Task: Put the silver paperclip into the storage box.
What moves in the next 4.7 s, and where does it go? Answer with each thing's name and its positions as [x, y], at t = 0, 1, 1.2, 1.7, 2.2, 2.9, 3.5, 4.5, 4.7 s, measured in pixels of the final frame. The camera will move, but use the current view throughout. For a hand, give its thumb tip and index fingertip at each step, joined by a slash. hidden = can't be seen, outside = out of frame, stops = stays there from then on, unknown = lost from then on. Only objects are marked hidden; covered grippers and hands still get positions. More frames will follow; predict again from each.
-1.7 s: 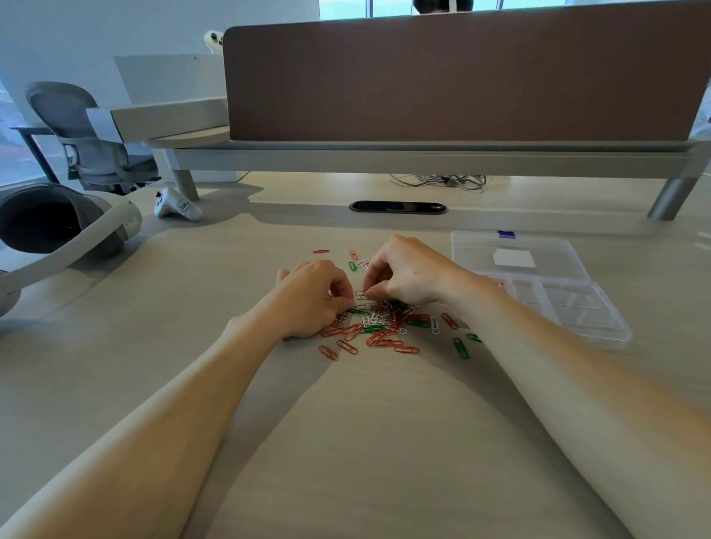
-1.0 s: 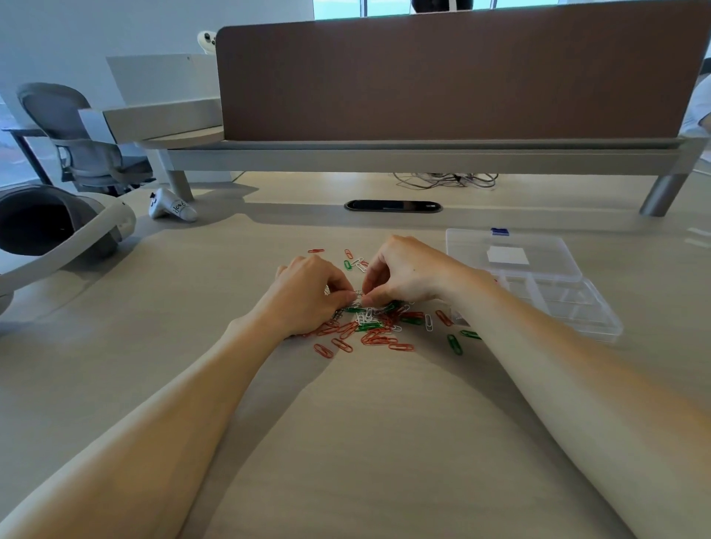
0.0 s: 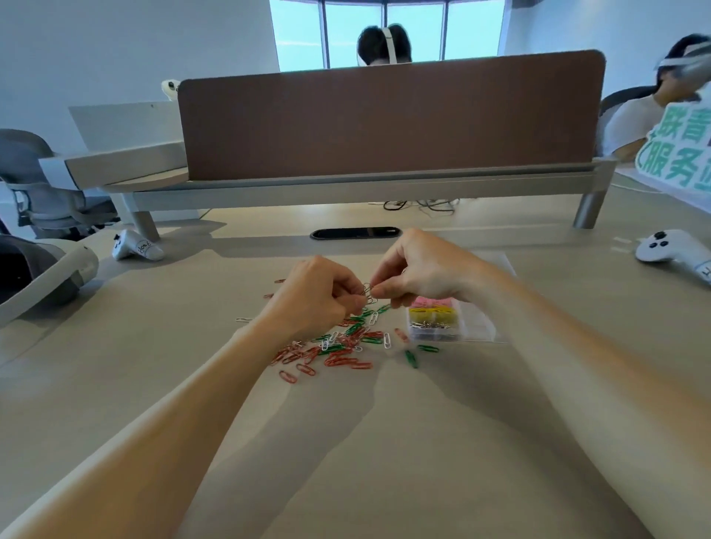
silver paperclip: [367, 293] [416, 304] hidden hidden hidden hidden hidden hidden hidden
silver paperclip: [370, 290] [443, 302] hidden hidden hidden hidden hidden hidden hidden
bunch of silver paperclips: hidden hidden hidden hidden hidden [304, 328] [298, 301] [344, 297] [342, 296]
left hand: [368, 299]/[369, 300] [413, 302]/[421, 297] [354, 286]/[360, 280] [284, 333]/[291, 318] [283, 322]/[292, 317] [294, 327]/[293, 331] [295, 306]/[300, 304] [284, 289]/[284, 286] [279, 294]/[267, 299]
right hand: [373, 293]/[371, 292] [445, 306]/[444, 304] [429, 297]/[427, 297] [310, 321]/[309, 317] [315, 321]/[313, 322] [304, 325]/[305, 328] [300, 305]/[296, 303] [334, 276]/[317, 284] [333, 278]/[317, 284]

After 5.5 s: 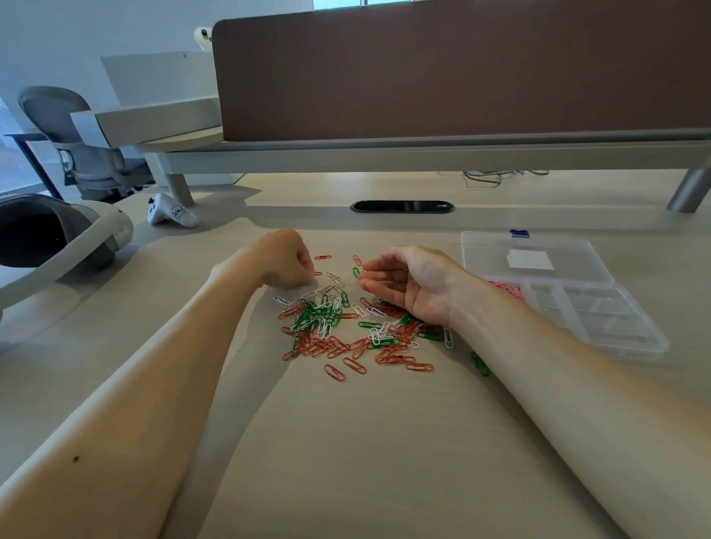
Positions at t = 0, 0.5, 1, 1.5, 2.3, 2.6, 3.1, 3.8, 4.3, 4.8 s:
silver paperclip: hidden hidden hidden hidden hidden hidden hidden hidden [285, 303] [321, 289]
left hand: [305, 274]/[307, 281] [350, 246]/[354, 244] [330, 277]/[331, 280] [341, 270]/[334, 268] [342, 287]/[335, 287] [367, 259]/[368, 254] [331, 298]/[335, 295] [303, 297]/[300, 293] [281, 292]/[286, 296] [312, 283]/[321, 286]

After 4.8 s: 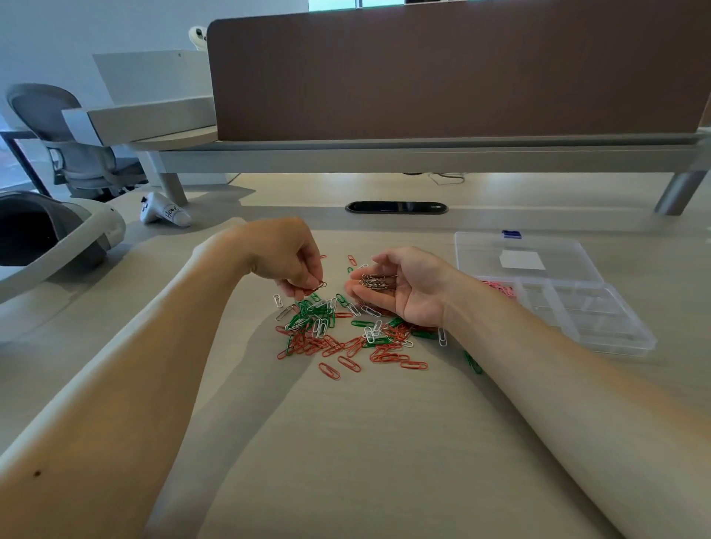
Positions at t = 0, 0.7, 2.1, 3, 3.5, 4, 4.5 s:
bunch of silver paperclips: [379, 282] [379, 283] [485, 317] [494, 320] stops
silver paperclip: [315, 288] [339, 277] hidden hidden hidden hidden hidden
left hand: [307, 281]/[316, 285] [330, 275]/[343, 256] [471, 329]/[472, 299] [430, 269]/[442, 270] [377, 303]/[390, 296] [376, 307]/[374, 304] [409, 330]/[400, 318]
right hand: [372, 263]/[350, 276] [372, 262]/[352, 277] [501, 318]/[488, 309] [509, 311]/[499, 300] [436, 298]/[430, 292] [394, 314]/[394, 314] [398, 316]/[393, 306]

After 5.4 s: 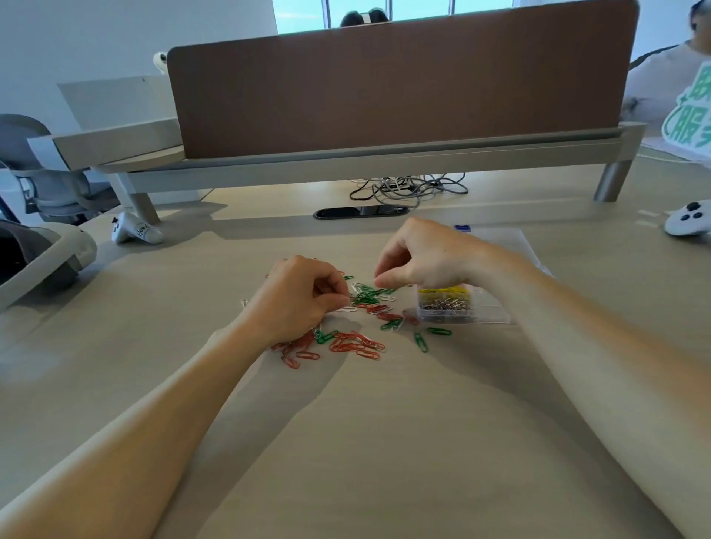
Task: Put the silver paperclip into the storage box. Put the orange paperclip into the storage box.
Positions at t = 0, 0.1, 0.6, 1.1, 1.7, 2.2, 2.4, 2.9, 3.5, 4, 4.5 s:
silver paperclip: [374, 282] [410, 273] [454, 300] hidden hidden hidden hidden hidden hidden hidden hidden
silver paperclip: hidden hidden hidden hidden [370, 339] [370, 339] [373, 348] [378, 312] [380, 316] [380, 313] [392, 311]
left hand: [348, 298]/[350, 298] [373, 288]/[376, 282] [415, 284]/[416, 280] [368, 334]/[371, 335] [350, 311]/[354, 304] [338, 296]/[341, 293] [346, 303]/[348, 304] [366, 302]/[370, 303] [314, 320]/[314, 315] [337, 306]/[341, 305] [382, 307]/[396, 302]
right hand: [373, 283]/[370, 283] [406, 270]/[405, 271] [459, 300]/[453, 299] [377, 342]/[381, 333] [385, 330]/[383, 329] [367, 327]/[366, 326] [370, 335]/[377, 334] [384, 311]/[382, 294] [385, 310]/[380, 310] [383, 311]/[379, 306] [393, 308]/[387, 301]

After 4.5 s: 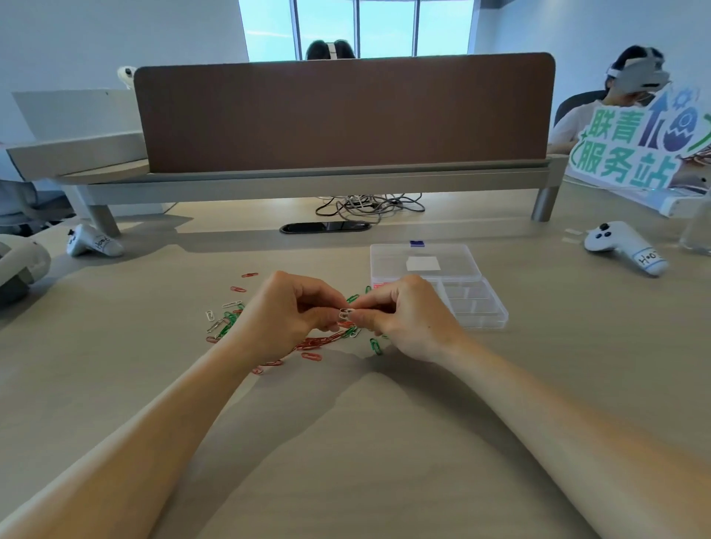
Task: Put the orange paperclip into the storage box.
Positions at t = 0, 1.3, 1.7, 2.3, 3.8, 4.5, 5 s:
white paperclip: hidden hidden hidden [315, 294] [343, 306] [340, 289] [460, 272]
white paperclip: hidden hidden [352, 331] [354, 305] [354, 309] [393, 271] [468, 272]
left hand: [339, 314]/[351, 309] [355, 307]/[356, 304] [329, 287]/[332, 287] [317, 298]/[321, 292] [343, 306]/[345, 303] [344, 292]/[344, 295] [459, 272]/[458, 269]
right hand: [349, 315]/[344, 309] [359, 304]/[357, 301] [354, 330]/[360, 327] [354, 302]/[354, 303] [353, 305]/[357, 306] [391, 271]/[399, 274] [473, 272]/[469, 271]

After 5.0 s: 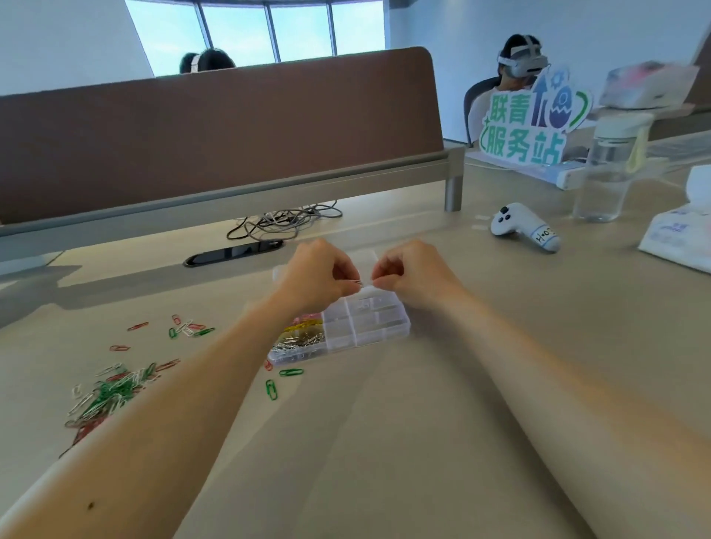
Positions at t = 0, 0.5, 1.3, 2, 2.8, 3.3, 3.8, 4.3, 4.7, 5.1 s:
left hand: [360, 285]/[359, 282] [354, 280]/[358, 279] [143, 351]/[143, 351] [142, 366]/[139, 367] [127, 358]/[131, 362] [128, 376]/[125, 381] [123, 366]/[118, 365] [129, 380]/[133, 371] [132, 377]/[132, 369] [132, 388]/[135, 386]
right hand: [375, 282]/[372, 282] [375, 281]/[368, 277] [200, 339]/[202, 335] [175, 337]/[180, 339] [176, 332]/[178, 334] [166, 334]/[167, 336] [145, 377]/[148, 375] [148, 384]/[154, 375] [170, 361]/[169, 367] [175, 356]/[177, 363]

